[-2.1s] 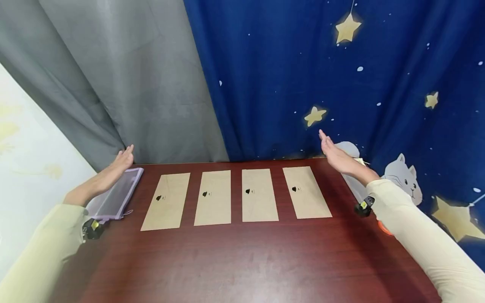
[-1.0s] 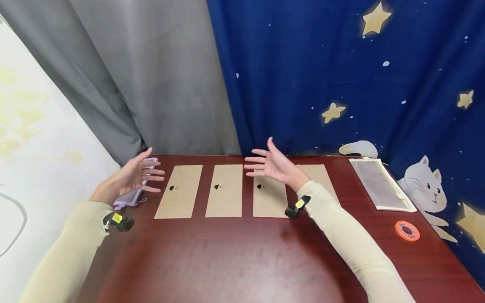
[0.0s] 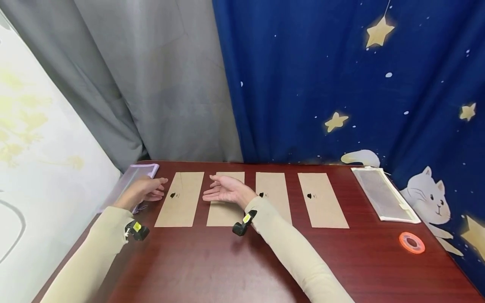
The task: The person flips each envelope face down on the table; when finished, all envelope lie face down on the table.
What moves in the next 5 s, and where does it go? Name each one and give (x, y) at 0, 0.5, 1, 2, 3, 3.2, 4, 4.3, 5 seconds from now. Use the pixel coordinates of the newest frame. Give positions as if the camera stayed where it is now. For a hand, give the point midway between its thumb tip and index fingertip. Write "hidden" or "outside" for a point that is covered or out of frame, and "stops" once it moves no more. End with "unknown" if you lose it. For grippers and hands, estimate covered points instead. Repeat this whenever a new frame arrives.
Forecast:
brown paper envelope with black seal: (182, 199) (182, 199) (182, 199) (183, 188) (184, 185) (182, 184) (178, 160) (181, 173) (181, 174)
left hand: (159, 185) (159, 185) (161, 187) (162, 183) (164, 171) (165, 168) (169, 161) unknown
right hand: (205, 181) (202, 180) (199, 181) (194, 183) (195, 183) (192, 181) (173, 183) (178, 182) (181, 172)

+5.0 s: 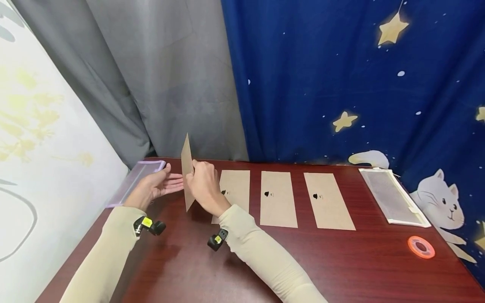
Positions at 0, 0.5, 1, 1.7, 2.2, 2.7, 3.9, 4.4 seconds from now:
brown paper envelope with black seal: (187, 172) (190, 174) (189, 185) (186, 192) (186, 194) (193, 197) stops
left hand: (173, 170) (170, 171) (169, 180) (168, 187) (166, 188) (171, 181) (210, 183) (212, 180)
right hand: (187, 170) (197, 172) (198, 178) (200, 194) (196, 195) (205, 188) (246, 184) (242, 185)

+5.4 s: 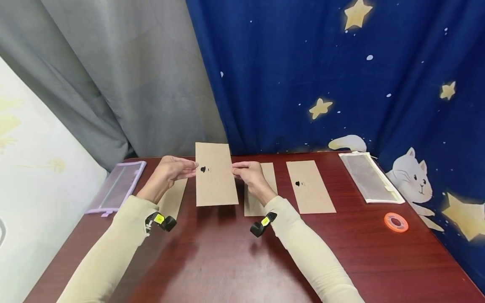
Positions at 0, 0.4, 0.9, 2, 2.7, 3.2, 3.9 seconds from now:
brown paper envelope with black seal: (215, 173) (214, 173) (208, 164) (204, 156) (207, 162) (209, 168) (212, 182)
left hand: (194, 166) (194, 163) (196, 162) (199, 171) (190, 167) (189, 167) (191, 180)
right hand: (226, 168) (216, 167) (198, 183) (203, 169) (211, 158) (220, 161) (223, 180)

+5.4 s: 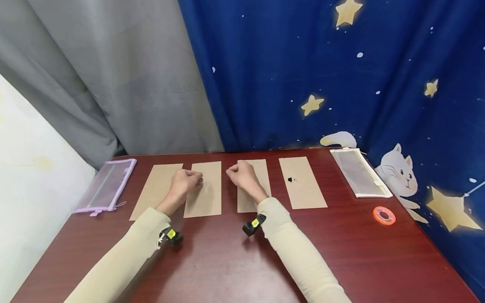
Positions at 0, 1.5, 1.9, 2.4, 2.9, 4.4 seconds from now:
brown paper envelope with black seal: (254, 185) (252, 181) (252, 174) (253, 174) (254, 173) (241, 156)
left hand: (198, 176) (230, 173) (231, 169) (232, 169) stops
right hand: (224, 175) (263, 176) (265, 170) (264, 169) (264, 168) (245, 162)

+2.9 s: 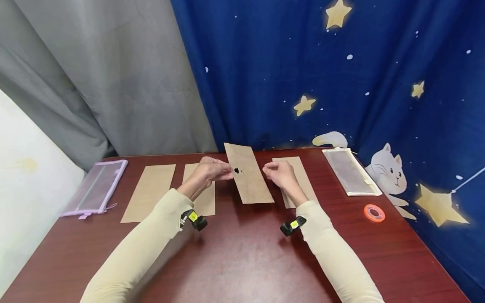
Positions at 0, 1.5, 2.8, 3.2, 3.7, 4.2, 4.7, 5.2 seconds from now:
brown paper envelope with black seal: (248, 173) (235, 156) (244, 173) (245, 180) stops
left hand: (228, 169) (229, 169) (224, 178) (226, 184) (227, 187) (226, 187) (251, 177) (271, 175)
right hand: (258, 168) (239, 162) (254, 170) (255, 179) (255, 183) (257, 183) (292, 168) (307, 177)

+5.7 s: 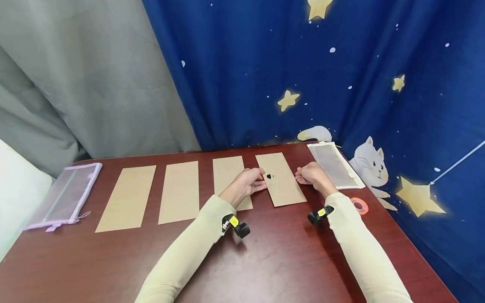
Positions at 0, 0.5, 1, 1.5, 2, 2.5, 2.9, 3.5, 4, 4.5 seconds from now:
brown paper envelope with black seal: (280, 179) (282, 174) (282, 165) (281, 163) (272, 157) (268, 155) (271, 153) (271, 156) (276, 155) (278, 174)
left hand: (258, 172) (260, 173) (262, 167) (261, 164) (263, 163) (267, 162) (259, 170) (259, 168) (259, 169) (260, 180)
right hand: (292, 174) (290, 172) (290, 165) (290, 164) (268, 177) (274, 174) (275, 167) (277, 158) (290, 156) (292, 175)

